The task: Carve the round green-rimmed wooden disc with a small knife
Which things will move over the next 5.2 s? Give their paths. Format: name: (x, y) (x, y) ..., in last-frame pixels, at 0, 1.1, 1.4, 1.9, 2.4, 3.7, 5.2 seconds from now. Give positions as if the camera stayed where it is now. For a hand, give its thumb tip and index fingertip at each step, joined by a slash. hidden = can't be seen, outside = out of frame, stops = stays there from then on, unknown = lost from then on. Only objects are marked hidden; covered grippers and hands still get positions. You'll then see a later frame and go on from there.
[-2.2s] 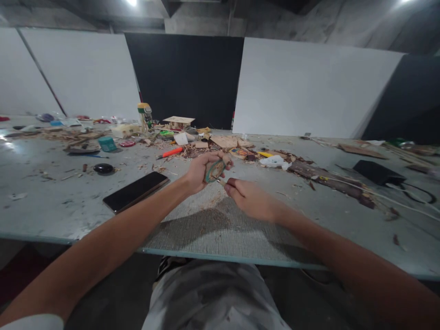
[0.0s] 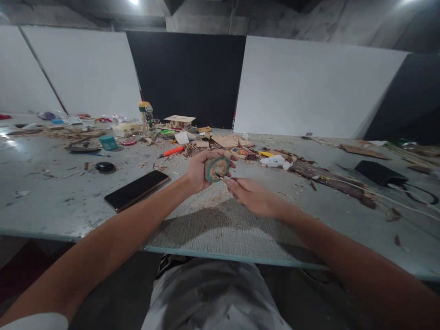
right hand: (225, 180)/(236, 196) (224, 184)/(229, 194) (223, 183)/(228, 194) (225, 183)/(230, 193) (228, 187)/(230, 190) (226, 188)/(228, 190) (233, 181)/(237, 196)

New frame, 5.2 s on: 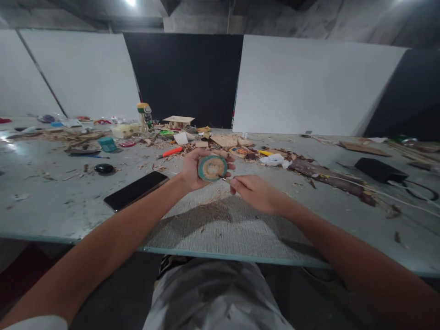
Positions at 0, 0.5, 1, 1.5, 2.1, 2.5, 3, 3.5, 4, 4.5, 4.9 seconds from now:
small wooden-handled carving knife: (232, 182) (232, 184) (231, 184) (232, 183) (231, 182) (232, 172) (234, 180) (231, 179) (231, 180) (232, 179) (226, 179)
left hand: (208, 153)/(224, 155) (211, 152)/(224, 156) (212, 151)/(222, 154) (213, 152)/(223, 154) (215, 151)/(225, 153) (205, 147)/(217, 147) (215, 154)/(225, 157) (218, 159)/(226, 162) (214, 154)/(222, 157) (217, 156)/(222, 158) (218, 157)/(222, 160)
right hand: (232, 181)/(236, 195) (228, 180)/(237, 194) (229, 181)/(235, 193) (229, 180)/(236, 192) (228, 178)/(233, 190) (234, 172)/(232, 183) (233, 180)/(228, 177) (228, 182)/(227, 193) (228, 183)/(221, 180) stops

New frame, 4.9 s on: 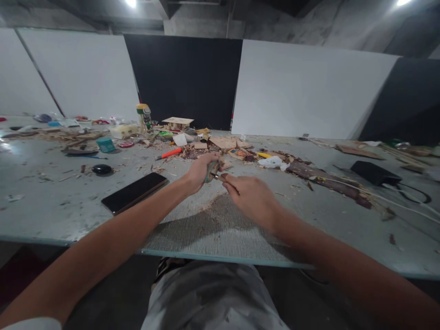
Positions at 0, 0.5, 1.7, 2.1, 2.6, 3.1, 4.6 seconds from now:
left hand: (217, 159)/(221, 162) (216, 157)/(221, 161) (220, 161)/(226, 168) (217, 159)/(223, 163) (217, 159)/(222, 164) (220, 159)/(226, 165) (215, 159)/(230, 160)
right hand: (226, 185)/(221, 184) (226, 183)/(222, 184) (223, 183)/(220, 193) (222, 182)/(221, 190) (222, 183)/(223, 188) (219, 180)/(223, 194) (226, 188)/(227, 195)

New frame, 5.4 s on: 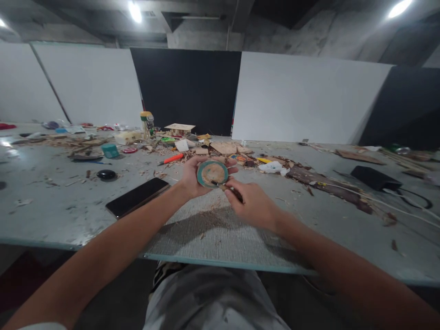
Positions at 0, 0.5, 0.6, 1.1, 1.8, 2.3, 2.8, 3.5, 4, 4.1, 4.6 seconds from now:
left hand: (208, 158)/(220, 161) (210, 158)/(222, 163) (210, 158)/(222, 163) (211, 159)/(224, 160) (215, 164)/(226, 167) (216, 165)/(228, 168) (214, 163)/(227, 165) (218, 164)/(228, 165) (221, 169)/(231, 169) (219, 166)/(229, 167) (214, 163)/(227, 166)
right hand: (227, 192)/(224, 194) (228, 194)/(225, 199) (227, 194)/(224, 199) (227, 192)/(226, 200) (227, 193)/(223, 192) (226, 194)/(221, 189) (224, 195)/(221, 200) (225, 191)/(222, 198) (227, 192)/(228, 201) (228, 192)/(230, 201) (231, 194)/(233, 201)

